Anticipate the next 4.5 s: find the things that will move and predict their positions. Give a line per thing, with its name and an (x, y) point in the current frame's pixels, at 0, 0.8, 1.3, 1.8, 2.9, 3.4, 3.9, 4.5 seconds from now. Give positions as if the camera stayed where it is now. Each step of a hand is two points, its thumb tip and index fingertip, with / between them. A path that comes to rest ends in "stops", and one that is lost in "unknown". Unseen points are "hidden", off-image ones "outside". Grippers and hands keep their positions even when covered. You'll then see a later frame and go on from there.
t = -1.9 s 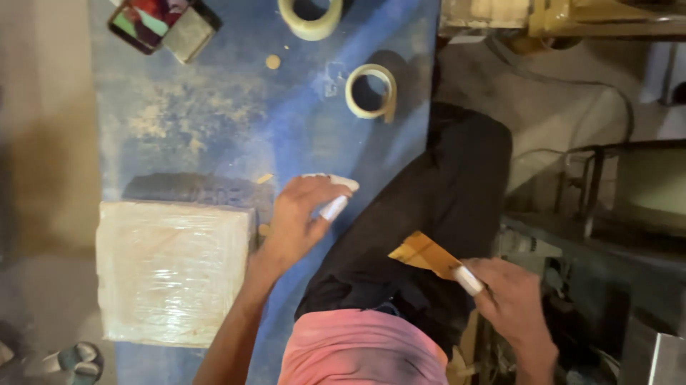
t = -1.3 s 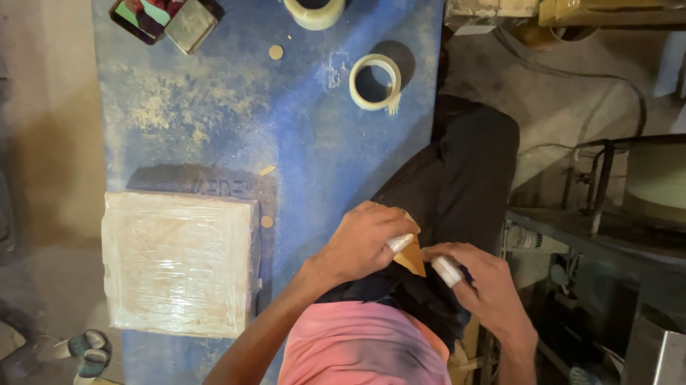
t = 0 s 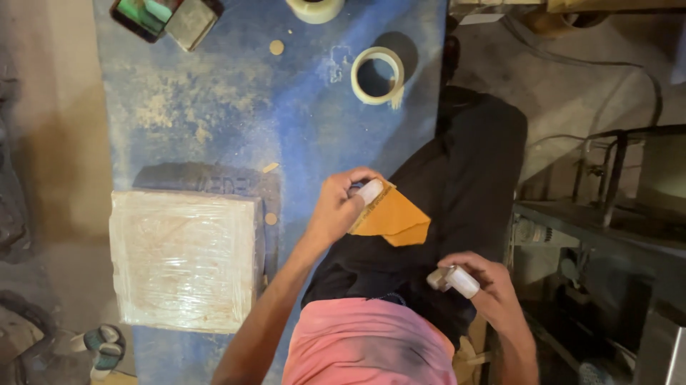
orange cardboard scrap with printed text: (392, 217) (429, 242) (429, 233) (445, 212) (415, 293) (418, 306) (420, 305) (418, 285)
left hand: (370, 195)/(384, 188) (409, 232)/(422, 226) (397, 209)/(416, 203) (416, 226)/(426, 214) (392, 264)/(415, 260) (403, 270)/(411, 267) (410, 271)/(421, 264) (399, 255)/(411, 249)
right hand: (461, 286)/(444, 267) (450, 248)/(442, 235) (453, 251)/(444, 235) (443, 247)/(440, 235) (426, 282)/(419, 266) (431, 280)/(424, 272) (434, 281)/(428, 271) (438, 264)/(434, 262)

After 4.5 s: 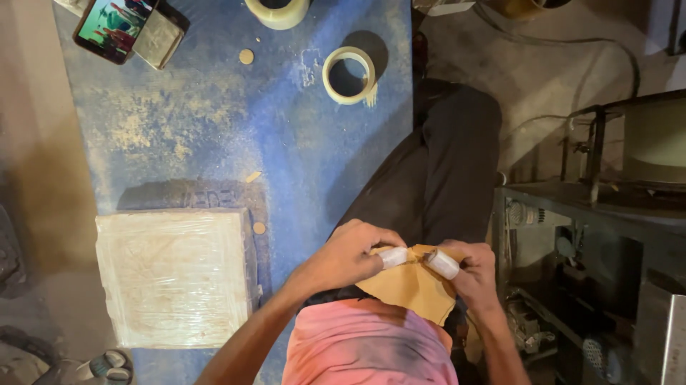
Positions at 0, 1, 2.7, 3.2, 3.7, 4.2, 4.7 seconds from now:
orange cardboard scrap with printed text: (413, 286) (416, 260) (430, 196) (411, 186) (396, 187) stops
left hand: (390, 258)/(402, 250) (375, 242)/(393, 228) (488, 314)/(524, 271) unknown
right hand: (432, 262)/(427, 260) (445, 252)/(442, 242) (453, 204)/(451, 197) (432, 178)/(427, 167) (410, 176)/(401, 170) (410, 182)/(401, 175) (412, 180)/(402, 176)

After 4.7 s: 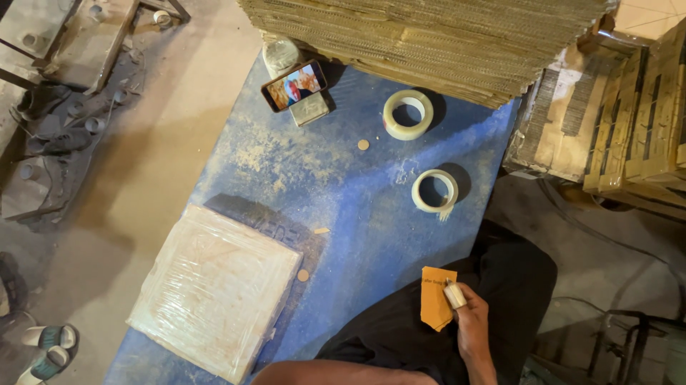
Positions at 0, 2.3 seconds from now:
left hand: (373, 129)/(410, 121) outside

